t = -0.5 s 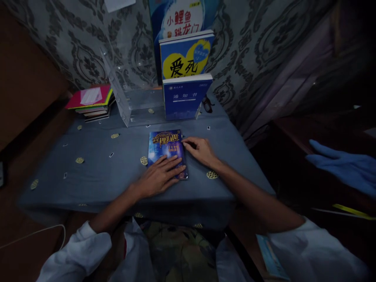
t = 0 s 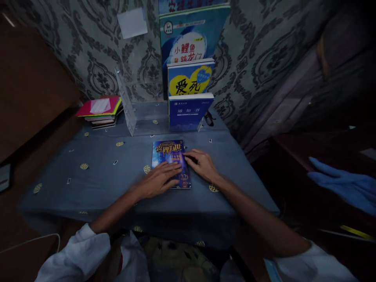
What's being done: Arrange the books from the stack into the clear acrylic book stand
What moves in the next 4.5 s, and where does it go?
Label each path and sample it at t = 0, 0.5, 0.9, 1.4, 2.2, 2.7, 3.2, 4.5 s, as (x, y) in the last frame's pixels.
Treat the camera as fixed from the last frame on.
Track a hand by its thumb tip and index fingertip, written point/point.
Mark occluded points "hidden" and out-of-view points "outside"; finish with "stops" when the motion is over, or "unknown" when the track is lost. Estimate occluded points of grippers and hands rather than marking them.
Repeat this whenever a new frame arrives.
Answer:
blue-purple illustrated paperback with gold title: (170, 164) (170, 164) (171, 164) (169, 163) (169, 165) (169, 163) (169, 155) (169, 153)
left hand: (178, 181)/(184, 171) (157, 152)/(158, 140) (157, 152)/(158, 139) (155, 157)/(158, 147) (155, 192)/(160, 182) (159, 191)/(163, 183) (161, 175)/(165, 170) (179, 136)/(182, 133)
right hand: (185, 157)/(179, 156) (165, 155)/(158, 151) (169, 150)/(165, 144) (176, 150)/(171, 143) (178, 159)/(173, 149) (185, 189)/(177, 173) (182, 174)/(177, 164) (181, 172)/(177, 159)

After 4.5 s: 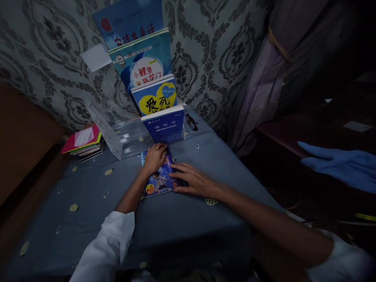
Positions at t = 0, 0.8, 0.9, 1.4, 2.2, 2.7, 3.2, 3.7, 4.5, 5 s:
left hand: (165, 151)/(168, 146) (164, 152)/(168, 147) (163, 153)/(169, 147) (164, 166)/(172, 160) (146, 158)/(149, 154) (146, 158)/(149, 155) (145, 158)/(149, 155) (145, 160)/(149, 154) (145, 195)/(150, 184) (150, 209)/(156, 196)
right hand: (174, 191)/(167, 176) (174, 190)/(167, 174) (174, 190)/(166, 168) (173, 190)/(167, 168) (159, 166)/(154, 161) (163, 157)/(159, 151) (163, 159)/(159, 151) (168, 187)/(162, 168) (170, 191)/(162, 167) (169, 191)/(163, 167)

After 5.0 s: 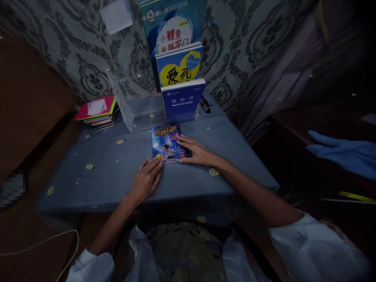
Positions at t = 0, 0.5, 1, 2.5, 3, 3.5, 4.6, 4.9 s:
blue-purple illustrated paperback with gold title: (168, 144) (170, 142) (169, 144) (155, 146) (154, 148) (170, 147) (173, 144) (172, 144)
left hand: (160, 173)/(166, 163) (180, 153)/(185, 147) (175, 130)/(177, 126) (173, 135)/(171, 139) (172, 139)/(170, 139) (155, 152)/(156, 146) (157, 132)/(160, 129) (157, 138)/(160, 135)
right hand: (178, 162)/(174, 141) (182, 158)/(178, 134) (183, 149)/(178, 135) (188, 123)/(184, 116) (177, 133)/(171, 131) (178, 133)/(174, 130) (176, 132)/(174, 125) (176, 132)/(175, 125)

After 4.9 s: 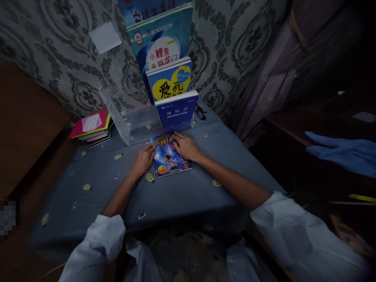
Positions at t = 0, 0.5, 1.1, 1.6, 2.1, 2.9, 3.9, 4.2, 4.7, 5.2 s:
blue-purple illustrated paperback with gold title: (171, 155) (171, 155) (170, 153) (171, 153) (171, 152) (170, 156) (172, 156) (171, 155) (169, 155) (172, 165)
left hand: (155, 151)/(158, 147) (157, 181)/(164, 173) (187, 171)/(189, 165) (186, 167)/(187, 165) (181, 162)/(185, 157) (163, 141)/(166, 138) (157, 144)/(160, 138) (157, 144)/(159, 138) (163, 149)/(159, 139) (170, 166)/(165, 151)
right hand: (173, 142)/(172, 135) (173, 142)/(171, 135) (173, 142)/(170, 135) (184, 151)/(177, 146) (186, 169)/(180, 154) (186, 169)/(181, 155) (171, 143)/(168, 136) (173, 152)/(170, 141) (173, 169)/(172, 147) unknown

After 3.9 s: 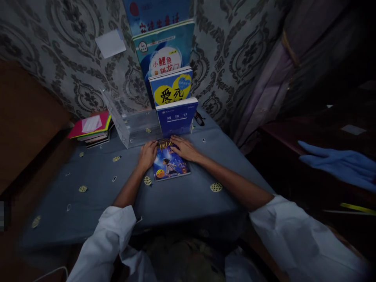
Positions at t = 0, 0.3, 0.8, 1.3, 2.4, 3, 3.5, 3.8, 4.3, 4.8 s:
blue-purple illustrated paperback with gold title: (170, 160) (170, 159) (168, 159) (170, 169) (174, 170) (177, 173) (179, 178) (178, 176) (177, 176) (180, 160)
left hand: (156, 147)/(159, 142) (156, 147)/(159, 142) (162, 152)/(159, 143) (169, 169)/(164, 155) (164, 171)/(161, 160) (163, 178)/(171, 167) (158, 181)/(173, 173) (162, 182)/(174, 173) (161, 180)/(172, 170) (165, 165)/(168, 154)
right hand: (171, 147)/(168, 140) (172, 156)/(170, 145) (172, 173)/(171, 151) unknown

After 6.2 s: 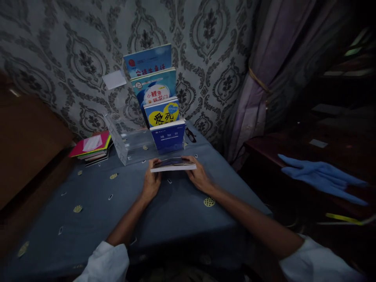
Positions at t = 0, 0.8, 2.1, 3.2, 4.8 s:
blue-purple illustrated paperback with gold title: (173, 164) (174, 156) (168, 137) stops
left hand: (161, 168)/(159, 161) (158, 162)/(158, 152) (158, 140)/(152, 132) (154, 137)/(151, 130) (150, 135)/(149, 126)
right hand: (183, 166)/(178, 157) (183, 157)/(179, 152) (183, 137)/(179, 132) (181, 134)/(178, 128) (175, 129)/(178, 117)

